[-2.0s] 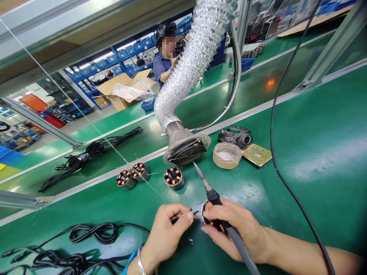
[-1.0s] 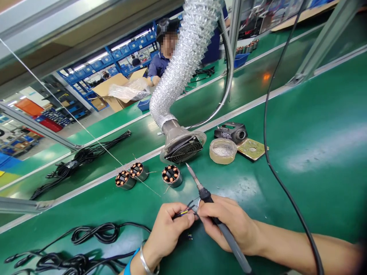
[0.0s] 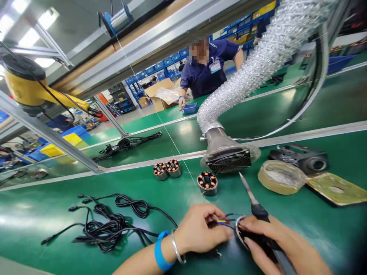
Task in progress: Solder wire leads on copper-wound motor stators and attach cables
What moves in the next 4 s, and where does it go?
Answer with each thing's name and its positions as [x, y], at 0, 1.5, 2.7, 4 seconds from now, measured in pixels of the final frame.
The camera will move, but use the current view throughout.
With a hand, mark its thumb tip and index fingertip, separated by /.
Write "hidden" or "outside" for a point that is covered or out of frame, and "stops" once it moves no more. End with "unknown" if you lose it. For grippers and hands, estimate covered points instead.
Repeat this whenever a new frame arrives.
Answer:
grey soldering iron: [265, 224] [280, 217] [277, 223] [281, 227]
copper-wound stator: [251, 232] outside stops
copper-wound stator: [208, 183] [208, 183] [251, 214] [252, 217]
left hand: [229, 234]/[227, 228] [209, 193]/[213, 195] [217, 195]/[214, 204] [248, 228]/[243, 244]
right hand: [254, 239]/[246, 229] [255, 227]/[261, 217] [254, 234]/[257, 211] [255, 233]/[258, 215]

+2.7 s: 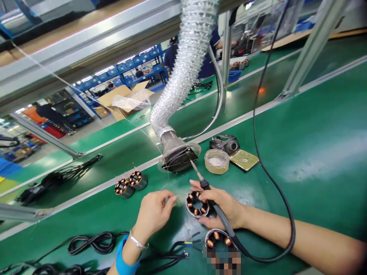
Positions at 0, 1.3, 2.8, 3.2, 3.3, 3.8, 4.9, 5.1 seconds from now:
grey soldering iron: [214, 203] [218, 204] hidden [219, 208] [219, 208] [218, 210] [212, 206] [201, 210]
copper-wound stator: [197, 204] [198, 207] hidden [198, 210] [198, 210] [197, 211] [194, 212] [190, 211]
left hand: [174, 196]/[175, 205] [194, 219]/[196, 233] outside [136, 266]/[129, 269] [101, 253]/[101, 257] [142, 235]/[136, 246] [170, 205]/[174, 219] [172, 207]/[177, 224]

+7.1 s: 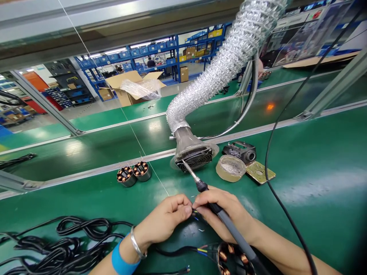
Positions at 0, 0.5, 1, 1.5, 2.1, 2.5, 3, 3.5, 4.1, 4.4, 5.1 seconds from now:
grey soldering iron: [220, 211] [222, 215] [223, 211] [256, 210] [250, 209] [243, 227] [244, 236] [243, 235] [220, 216] [219, 212] [221, 215]
bundled black cable: [62, 252] [65, 249] [67, 249] [71, 247] [75, 242] [76, 240] [76, 241] [77, 240] [77, 242] stops
left hand: [196, 206]/[188, 216] [195, 203]/[186, 215] [189, 196]/[184, 206] [186, 194]/[185, 205] [187, 194]/[185, 204] [187, 195]/[185, 206] [188, 196]/[186, 206] [188, 195]/[187, 206] [194, 201]/[189, 212] [195, 204]/[193, 213] [193, 199]/[187, 209]
right hand: [204, 206]/[198, 205] [204, 206]/[199, 207] [207, 201]/[200, 199] [232, 204]/[224, 196] [227, 205]/[221, 199] [227, 220]/[215, 211] [230, 227]/[217, 220] [229, 225]/[217, 217] [204, 203]/[193, 203] [202, 204]/[192, 199] [206, 209]/[200, 200]

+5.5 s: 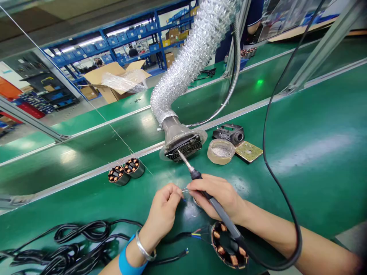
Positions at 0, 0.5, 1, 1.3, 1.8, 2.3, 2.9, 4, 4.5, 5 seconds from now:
grey soldering iron: [211, 199] [262, 214] [255, 203] [248, 209] [249, 228] [250, 225] [211, 210] [220, 207] [219, 205] [229, 208]
copper-wound stator: [203, 196] [202, 197] [202, 197] [202, 197] [202, 197] [202, 197] [203, 204] [202, 198] stops
bundled black cable: [64, 258] [59, 261] [61, 261] [63, 259] [64, 258] [63, 259] [63, 259] [54, 265] [61, 260] [61, 261]
left hand: [181, 189]/[179, 200] [182, 191]/[183, 202] [182, 190]/[183, 202] [183, 190]/[183, 202] [183, 190]/[183, 203] [183, 190]/[183, 202] [186, 195]/[187, 211] [187, 192]/[179, 205] [185, 192]/[181, 204] [187, 194]/[182, 207]
right hand: [198, 190]/[189, 190] [235, 203]/[223, 191] [229, 198]/[222, 193] [227, 206]/[218, 199] [231, 223]/[216, 214] [232, 217]/[219, 208] [197, 199]/[188, 202] [200, 211]/[198, 203] [202, 197]/[197, 197] [211, 199]/[202, 191]

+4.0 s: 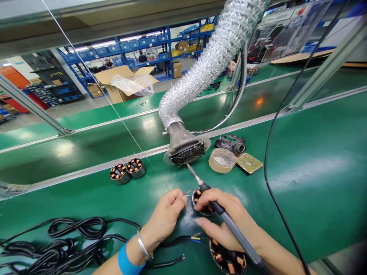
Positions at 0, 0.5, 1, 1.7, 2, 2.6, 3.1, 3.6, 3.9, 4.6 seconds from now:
grey soldering iron: [221, 212] [220, 209] [231, 213] [259, 227] [257, 231] [256, 250] [255, 247] [270, 212] [261, 195] [217, 205]
left hand: [190, 195]/[180, 207] [187, 195]/[182, 207] [188, 197]/[182, 210] [188, 200]/[182, 212] [188, 200]/[181, 213] [188, 202]/[181, 214] [188, 202]/[181, 214] [188, 200]/[182, 213] [186, 197]/[185, 211] [192, 203]/[189, 212]
right hand: [201, 215]/[200, 206] [204, 201]/[199, 200] [213, 203]/[205, 195] [234, 221]/[224, 213] [234, 225]/[222, 217] [237, 243]/[221, 232] [238, 240]/[222, 230] [244, 197]/[238, 186] [243, 182]/[238, 172] [200, 205]/[198, 200]

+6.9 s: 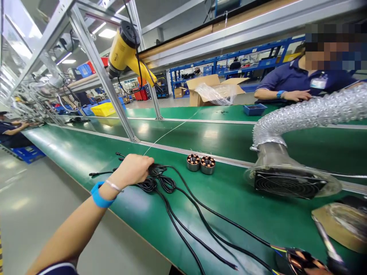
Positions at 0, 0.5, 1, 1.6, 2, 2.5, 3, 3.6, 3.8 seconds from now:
grey soldering iron: hidden hidden [245, 154] [227, 128] [218, 122] [280, 215] [284, 248] [300, 260] [293, 259]
copper-wound stator: hidden hidden [228, 150] [224, 133] [220, 131] [229, 133] stops
copper-wound stator: hidden hidden [232, 167] [222, 139] [217, 135] stops
copper-wound stator: [208, 165] [208, 165] [208, 165] [208, 165] [208, 165] [207, 163] [260, 232] [269, 243] [264, 239]
bundled black cable: [163, 179] [170, 176] [167, 108] [175, 124] stops
bundled black cable: [152, 173] [165, 174] [163, 109] [171, 125] stops
left hand: [146, 171]/[150, 170] [156, 173]/[161, 169] [156, 112]/[154, 108] [159, 145]/[158, 143] [140, 158]/[142, 159] [206, 169]/[206, 168] [227, 191]/[228, 192] [248, 224]/[236, 228] [261, 209]/[251, 221]

